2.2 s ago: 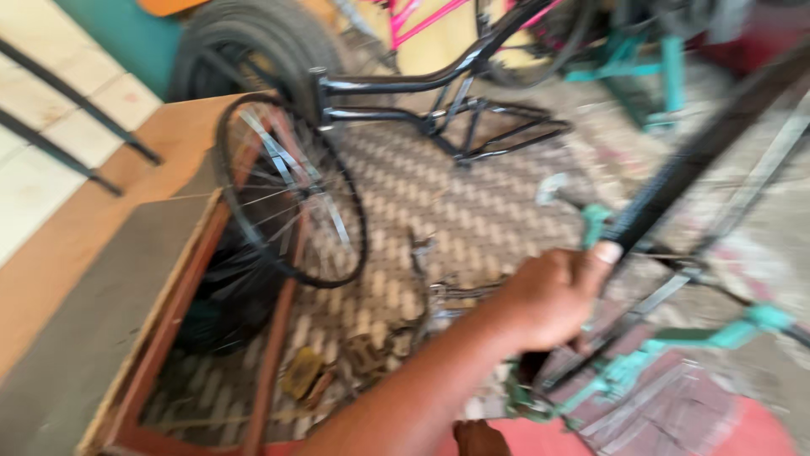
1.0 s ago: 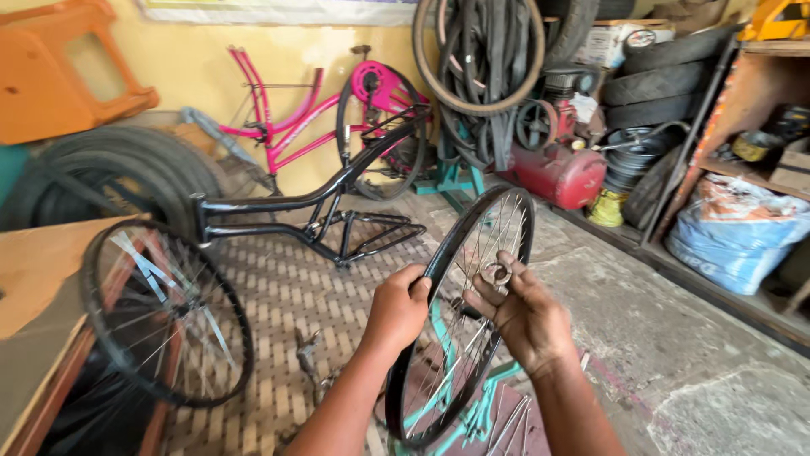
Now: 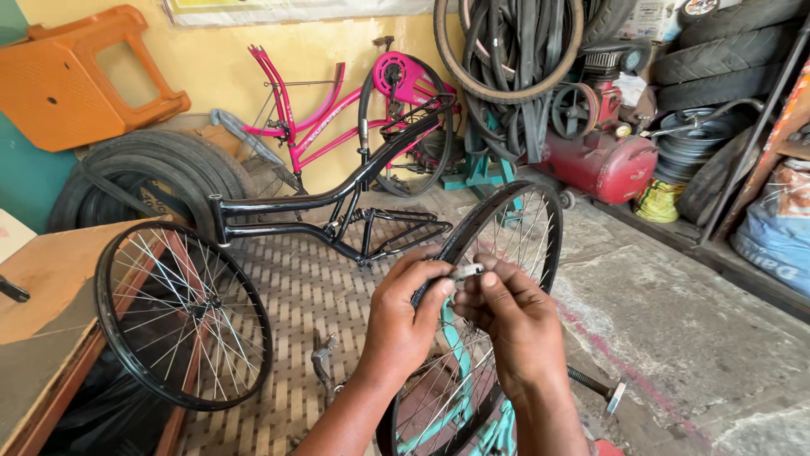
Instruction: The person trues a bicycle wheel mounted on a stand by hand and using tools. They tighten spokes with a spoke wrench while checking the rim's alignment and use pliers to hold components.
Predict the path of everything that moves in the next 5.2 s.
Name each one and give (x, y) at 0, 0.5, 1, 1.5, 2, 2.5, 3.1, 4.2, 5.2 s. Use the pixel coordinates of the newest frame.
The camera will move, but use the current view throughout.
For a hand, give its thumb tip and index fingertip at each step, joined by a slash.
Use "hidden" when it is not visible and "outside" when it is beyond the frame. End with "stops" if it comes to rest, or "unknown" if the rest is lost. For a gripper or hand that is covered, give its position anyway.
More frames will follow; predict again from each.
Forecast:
black spoked bicycle wheel: (477, 323) (485, 325) (486, 312) (489, 312) (481, 314) (483, 315) stops
small round metal spoke wrench: (466, 271) (458, 267) (449, 282) (453, 275) (446, 287) (459, 273) (486, 259) (477, 254) (471, 258)
left hand: (446, 282)/(447, 267) (446, 275)/(448, 271) (445, 300)/(443, 255) (444, 297)/(444, 256) (448, 298)/(437, 251) (447, 303)/(444, 259) (466, 285)/(462, 227) (462, 285)/(470, 230) (450, 290)/(465, 233)
right hand: (490, 278)/(479, 261) (454, 288)/(476, 249) (453, 293)/(464, 262) (460, 283)/(451, 270) (456, 294)/(453, 281) (466, 275)/(457, 268) (488, 266)/(493, 260) (490, 260)/(482, 250) (471, 262)/(469, 249)

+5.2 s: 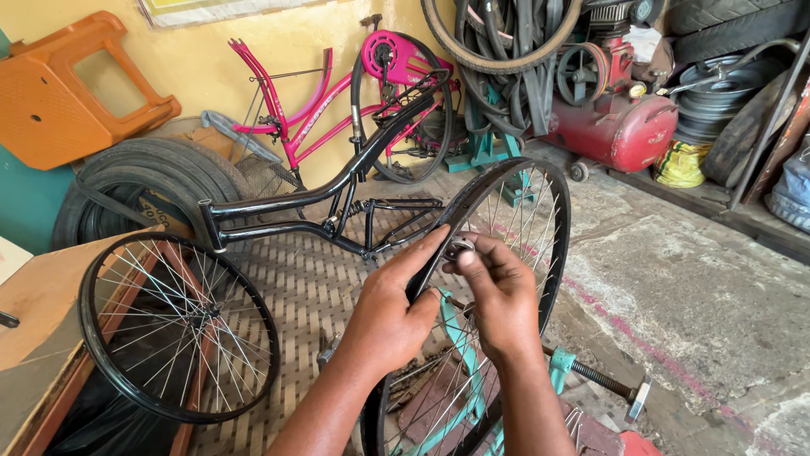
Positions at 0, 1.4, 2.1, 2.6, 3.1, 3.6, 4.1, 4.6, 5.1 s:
small round metal spoke wrench: (459, 250) (466, 285) (440, 286) (492, 268) (507, 304) (493, 403) (481, 423) (469, 450) (477, 437)
left hand: (431, 292)/(444, 223) (413, 271)/(425, 269) (419, 272)/(434, 272) (407, 286)/(419, 293) (364, 371)/(366, 351) outside outside (355, 379)/(360, 396) outside
right hand: (459, 255)/(457, 239) (468, 297)/(466, 287) (446, 292)/(439, 286) (498, 273)/(490, 273) (531, 299)/(512, 299) (496, 396)/(488, 399) (485, 420)/(482, 422) (463, 454)/outside (469, 444)/outside

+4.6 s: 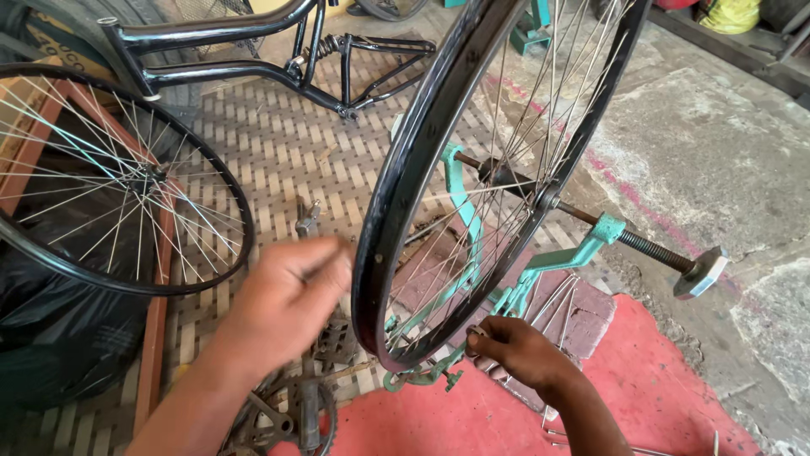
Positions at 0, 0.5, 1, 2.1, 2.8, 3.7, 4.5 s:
small round metal spoke wrench: (476, 334) (484, 322) (490, 308) (439, 333) stops
left hand: (351, 263)/(358, 282) (370, 374)/(375, 349) (389, 372)/(381, 364) (401, 365)/(406, 349) (398, 365)/(407, 352) (397, 363)/(405, 351) (397, 367)/(402, 357)
right hand: (470, 339)/(474, 351) (476, 329)/(480, 344) (488, 311)/(489, 304) (442, 339)/(440, 330) (433, 345)/(442, 337) (445, 331)/(439, 321) (432, 336)/(444, 330)

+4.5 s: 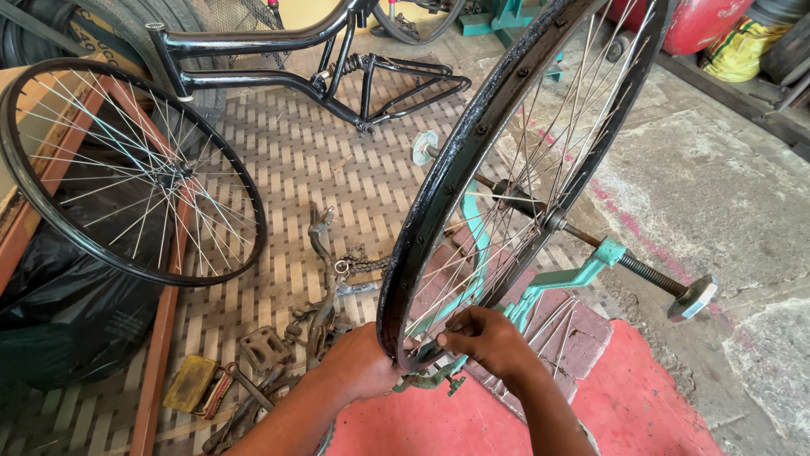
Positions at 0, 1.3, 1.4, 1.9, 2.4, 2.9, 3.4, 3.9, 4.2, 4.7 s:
small round metal spoke wrench: (443, 338) (456, 351) (442, 352) (423, 343) (425, 347) (421, 342) (430, 350) (432, 339) stops
right hand: (441, 341)/(451, 337) (465, 346)/(459, 338) (455, 346)/(448, 339) (433, 345)/(427, 331) (422, 349)/(429, 343) (428, 351)/(423, 328) (442, 336)/(437, 335) (433, 340)/(436, 335) (439, 332)/(435, 329) (427, 336)/(429, 329)

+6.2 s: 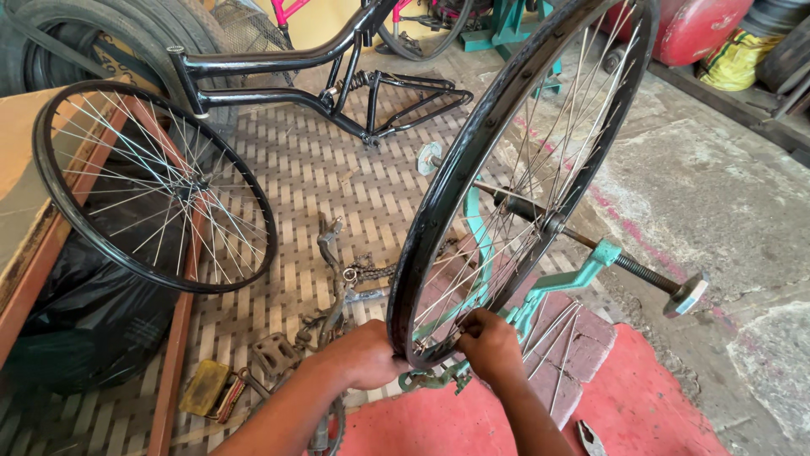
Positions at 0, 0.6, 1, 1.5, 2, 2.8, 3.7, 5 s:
small round metal spoke wrench: (461, 332) (447, 334) (441, 334) (443, 333) (450, 332) (448, 339) (440, 335) (437, 332)
left hand: (416, 367)/(411, 358) (415, 365)/(411, 359) (417, 362)/(412, 356) (426, 368)/(415, 357) (420, 364)/(412, 360) (427, 365)/(421, 356) stops
right hand: (464, 336)/(464, 325) (446, 338)/(450, 330) (449, 340)/(443, 324) (450, 334)/(447, 324) (453, 332)/(452, 328) (457, 342)/(450, 330) (445, 341)/(451, 337) (433, 334)/(438, 334)

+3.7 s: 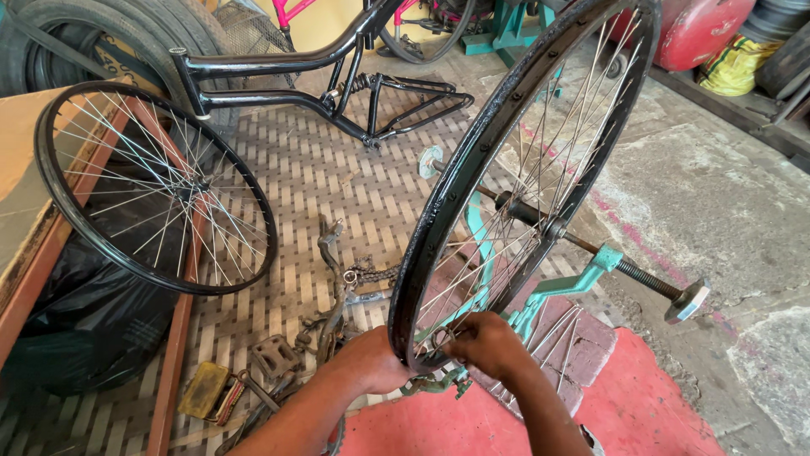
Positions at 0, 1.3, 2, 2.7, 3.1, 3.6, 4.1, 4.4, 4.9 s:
small round metal spoke wrench: (442, 339) (439, 337) (489, 319) (480, 334) (472, 337) (445, 344) (443, 344) stops
left hand: (435, 369)/(417, 361) (431, 368)/(417, 362) (396, 363)/(398, 342) (414, 374)/(414, 361) (406, 373)/(411, 358) (414, 384)/(419, 363) (423, 371)/(415, 370) (424, 370)/(420, 366) (417, 369)/(417, 366)
right hand: (447, 346)/(453, 342) (435, 339)/(440, 339) (485, 317)/(485, 308) (472, 332)/(476, 330) (468, 334)/(469, 333) (448, 343)/(451, 338) (453, 354)/(439, 329) (443, 347)/(433, 328) (443, 345)/(435, 329)

